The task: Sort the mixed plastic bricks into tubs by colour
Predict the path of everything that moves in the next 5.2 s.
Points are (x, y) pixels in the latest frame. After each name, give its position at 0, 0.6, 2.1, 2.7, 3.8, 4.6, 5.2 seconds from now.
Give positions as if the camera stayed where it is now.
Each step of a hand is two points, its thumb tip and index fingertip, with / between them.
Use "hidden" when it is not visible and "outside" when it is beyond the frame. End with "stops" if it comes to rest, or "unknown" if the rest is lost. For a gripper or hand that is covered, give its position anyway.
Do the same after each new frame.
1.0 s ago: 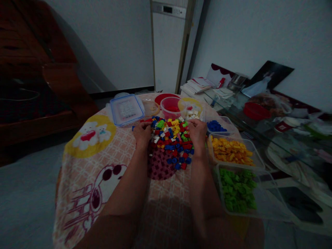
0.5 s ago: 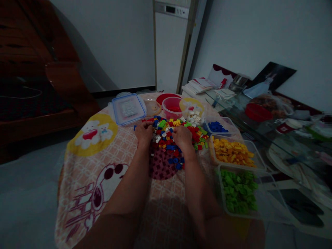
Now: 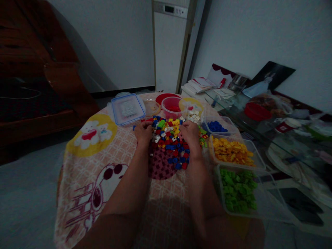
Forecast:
right hand: (180, 126)/(179, 127) (199, 123)/(197, 122) (192, 124)/(192, 124) (183, 133)/(180, 133) (186, 131)/(186, 131) (189, 133)/(189, 139) (186, 134)/(185, 136)

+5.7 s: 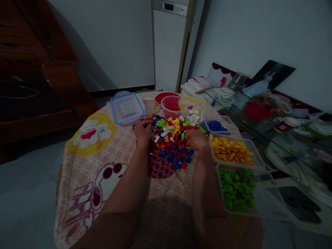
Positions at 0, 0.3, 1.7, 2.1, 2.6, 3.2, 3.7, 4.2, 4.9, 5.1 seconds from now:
left hand: (149, 125)/(151, 122) (149, 125)/(151, 122) (149, 125)/(151, 122) (149, 125)/(151, 122) (149, 125)/(151, 122) (150, 126)/(154, 123) (152, 124)/(156, 120) (179, 134)/(177, 133) (171, 120)/(171, 120) (170, 112)/(170, 110)
right hand: (187, 144)/(185, 143) (189, 143)/(186, 143) (202, 124)/(199, 121) (189, 130)/(190, 130) (188, 126)/(189, 125) (179, 116)/(178, 111) (195, 124)/(192, 122) (198, 126)/(194, 125) stops

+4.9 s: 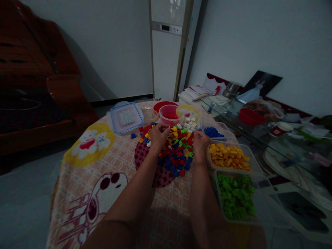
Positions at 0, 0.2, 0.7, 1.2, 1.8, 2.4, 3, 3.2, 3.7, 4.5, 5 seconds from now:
left hand: (169, 128)/(168, 128) (168, 120)/(168, 118) (169, 123)/(172, 122) (181, 139)/(180, 137) (170, 123)/(170, 121) (175, 125)/(176, 120) (183, 137)/(185, 137) (183, 135)/(185, 136) (168, 122)/(168, 122) (191, 144)/(194, 139) (183, 139)/(184, 138)
right hand: (196, 133)/(192, 132) (196, 133)/(192, 132) (196, 133)/(192, 131) (196, 133)/(192, 132) (196, 134)/(192, 132) (196, 134)/(192, 132) (195, 134)/(192, 133) (196, 134)/(192, 132) (195, 134)/(192, 133) (199, 133)/(196, 131) (203, 134)/(199, 132)

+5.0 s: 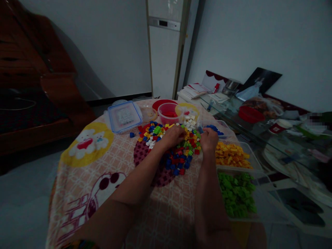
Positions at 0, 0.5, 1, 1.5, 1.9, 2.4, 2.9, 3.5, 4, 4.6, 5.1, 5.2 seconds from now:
left hand: (182, 138)/(184, 137) (174, 130)/(176, 128) (172, 133)/(174, 128) (180, 134)/(181, 131) (175, 127)/(175, 122) (178, 125)/(177, 117) (185, 136)/(188, 133) (167, 121)/(166, 119) (169, 118)/(167, 108) (177, 141)/(179, 140) stops
right hand: (203, 132)/(199, 131) (186, 134)/(181, 133) (191, 134)/(187, 135) (185, 129)/(182, 130) (183, 133)/(182, 136) (184, 134)/(183, 136) (186, 130)/(185, 129) (190, 135)/(185, 136) stops

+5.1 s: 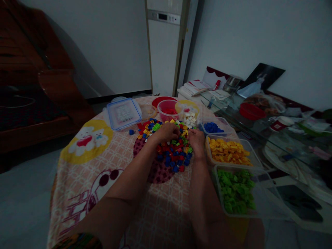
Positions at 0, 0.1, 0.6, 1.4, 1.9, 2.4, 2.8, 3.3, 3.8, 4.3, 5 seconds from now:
red plastic brick: hidden hidden hidden hidden hidden (183, 142) (179, 131) hidden hidden hidden hidden
left hand: (176, 137)/(178, 137) (175, 136)/(179, 136) (172, 120)/(171, 119) (180, 135)/(183, 134) (180, 144)/(182, 143) (180, 144)/(182, 143) (181, 138)/(181, 135) (169, 115)/(166, 111) (169, 131)/(171, 132) (170, 138)/(170, 136) (171, 138)/(175, 137)

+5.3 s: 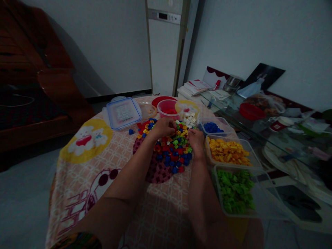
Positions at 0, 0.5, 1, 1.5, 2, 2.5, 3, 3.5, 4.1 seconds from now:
left hand: (173, 131)/(175, 129) (169, 115)/(166, 109) (165, 134)/(166, 134) (164, 140)/(168, 137) (172, 117)/(171, 113) (170, 119)/(169, 108) (174, 125)/(179, 119) (180, 131)/(182, 126) (175, 122)/(177, 114)

